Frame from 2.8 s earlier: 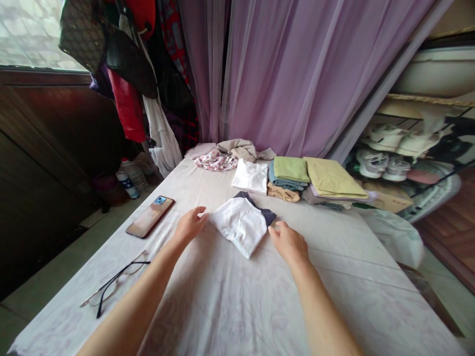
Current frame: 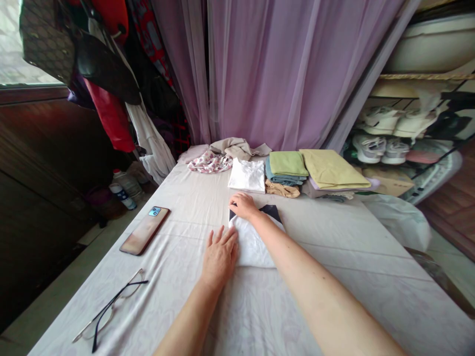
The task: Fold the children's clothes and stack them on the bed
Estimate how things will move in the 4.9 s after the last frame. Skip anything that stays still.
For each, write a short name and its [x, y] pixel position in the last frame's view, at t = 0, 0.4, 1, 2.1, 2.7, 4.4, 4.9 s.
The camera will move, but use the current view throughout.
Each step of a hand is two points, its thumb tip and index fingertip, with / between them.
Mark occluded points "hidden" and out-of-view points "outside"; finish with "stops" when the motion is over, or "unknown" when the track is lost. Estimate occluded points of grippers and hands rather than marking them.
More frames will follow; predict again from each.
white shirt with navy shoulders: [252, 237] [252, 241] [258, 235] [257, 235] [257, 236] [245, 154] [248, 173]
left hand: [235, 244]/[240, 234] [235, 245]/[239, 236] [239, 245]/[237, 233] [234, 236]/[231, 223] [247, 224]/[237, 225] [243, 141]/[242, 146] [238, 175]/[232, 164]
right hand: [230, 206]/[229, 207] [233, 205]/[231, 203] [270, 222]/[268, 210] [283, 241]/[278, 229] [287, 241]/[280, 229] [292, 220]/[287, 213] [291, 219]/[285, 213]

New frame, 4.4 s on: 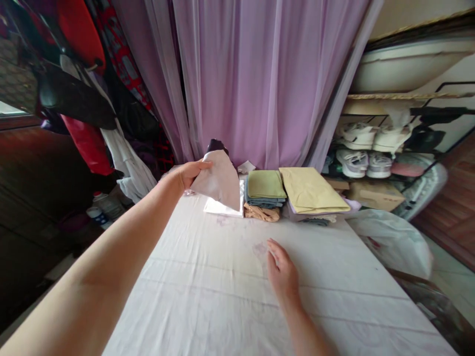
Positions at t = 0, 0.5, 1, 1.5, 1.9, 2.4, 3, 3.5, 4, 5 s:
white shirt with navy shoulders: [219, 178] [228, 195] [231, 195] [228, 192] [225, 196] stops
heart-patterned children's shorts: [189, 191] [189, 191] [189, 191] [189, 191] [189, 191] [189, 182] [182, 247] [223, 285] [218, 288] [215, 287]
left hand: [213, 166]/[215, 170] [215, 198]/[211, 185] [224, 196]/[224, 185] [244, 210]/[237, 195] [216, 192]/[217, 191] [191, 190]/[190, 190] [206, 243]/[207, 260] [208, 264]/[210, 253] [194, 274]/[195, 276] [188, 288]/[188, 269]
right hand: [269, 253]/[265, 243] [268, 252]/[262, 244] [267, 252]/[261, 244] [267, 252]/[260, 245] [266, 252]/[259, 247] [267, 251]/[259, 248] [266, 252]/[259, 249] [273, 276]/[264, 269] [280, 307]/[267, 295] [263, 324]/[254, 301]

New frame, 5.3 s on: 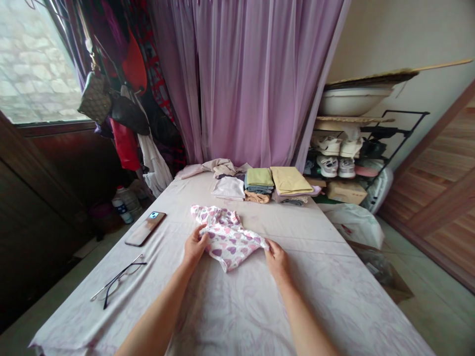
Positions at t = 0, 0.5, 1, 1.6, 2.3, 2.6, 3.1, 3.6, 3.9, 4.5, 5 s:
heart-patterned children's shorts: [227, 237] [228, 238] [232, 236] [244, 227] [243, 228] [243, 228] [250, 242] stops
left hand: [208, 232]/[207, 225] [208, 230]/[209, 241] [219, 220]/[212, 213] [222, 207]/[221, 210] [218, 230]/[215, 220] [218, 229]/[214, 217] [219, 220]/[218, 217] [235, 203]/[230, 207] [228, 202]/[229, 203] [232, 196]/[231, 194] [230, 211]/[228, 206]
right hand: [266, 245]/[260, 239] [241, 215]/[242, 211] [243, 208]/[241, 207] [272, 212]/[278, 209] [270, 238]/[271, 240] [272, 239]/[272, 236] [291, 233]/[291, 238] [278, 215]/[279, 218] [284, 214]/[283, 215] [284, 215]/[285, 213] [284, 216]/[286, 211]

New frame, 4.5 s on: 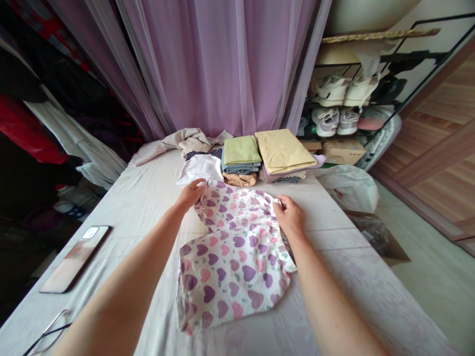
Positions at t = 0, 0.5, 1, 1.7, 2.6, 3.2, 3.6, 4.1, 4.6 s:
heart-patterned children's shorts: [235, 249] [237, 248] [232, 252] [230, 249] [228, 251] [230, 252] [230, 249] [228, 240] [233, 244]
left hand: [205, 187]/[204, 182] [200, 213]/[200, 202] [196, 215]/[193, 221] [197, 221]/[192, 226] [189, 221]/[186, 225] [192, 222]/[195, 217] [191, 220]/[194, 216] [173, 260]/[182, 251] [179, 254]/[187, 246]
right hand: [274, 203]/[275, 198] [275, 205]/[276, 196] [227, 221]/[220, 217] [206, 189]/[207, 186] [201, 193]/[201, 187] [199, 205]/[196, 199] [219, 218]/[214, 216] [218, 263]/[209, 260] [188, 329]/[180, 331]

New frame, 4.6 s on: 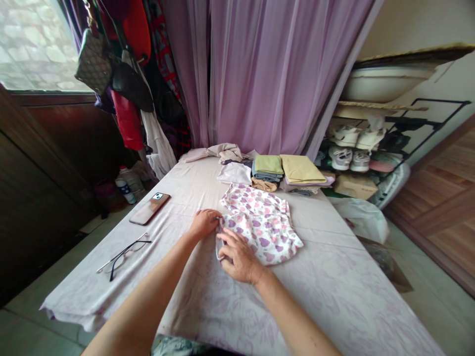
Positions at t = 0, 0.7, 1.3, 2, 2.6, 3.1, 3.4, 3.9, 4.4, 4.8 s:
heart-patterned children's shorts: [257, 222] [255, 223] [254, 226] [254, 211] [255, 201] [255, 204] [259, 180] [245, 208] stops
left hand: [217, 221]/[222, 218] [216, 213]/[218, 211] [211, 265]/[225, 259] [225, 210]/[222, 219] [231, 183]/[230, 184] [234, 187]/[230, 188] [230, 167]/[229, 166] [207, 216]/[215, 213] [226, 199]/[231, 199] [240, 209]/[238, 196]
right hand: [224, 260]/[219, 260] [220, 263]/[209, 249] [303, 254]/[289, 246] [292, 248]/[284, 239] [284, 197]/[285, 197] [281, 205]/[280, 200] [293, 182]/[289, 180] [278, 227]/[269, 224] [284, 202]/[282, 205] [276, 202]/[279, 199]

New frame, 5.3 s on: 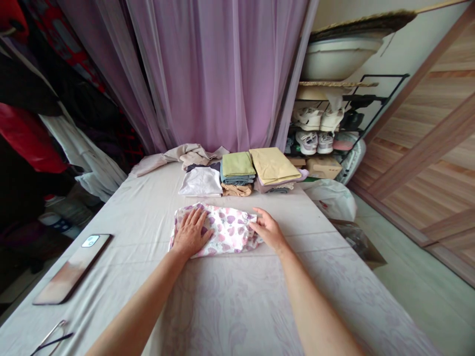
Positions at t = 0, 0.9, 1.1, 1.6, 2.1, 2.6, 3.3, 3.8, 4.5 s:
left hand: [210, 230]/[207, 212] [235, 224]/[239, 234] [233, 223]/[232, 238] [236, 225]/[239, 238] [252, 244]/[250, 231] [253, 246]/[253, 232] [253, 250]/[254, 231] [245, 235]/[249, 236] [227, 245]/[224, 223]
right hand: [250, 222]/[251, 210] [252, 224]/[250, 208] [249, 223]/[249, 209] [251, 221]/[251, 203] [261, 217]/[261, 205] [258, 233]/[259, 218] [266, 226]/[264, 217] [253, 232]/[248, 225] [230, 224]/[222, 214]

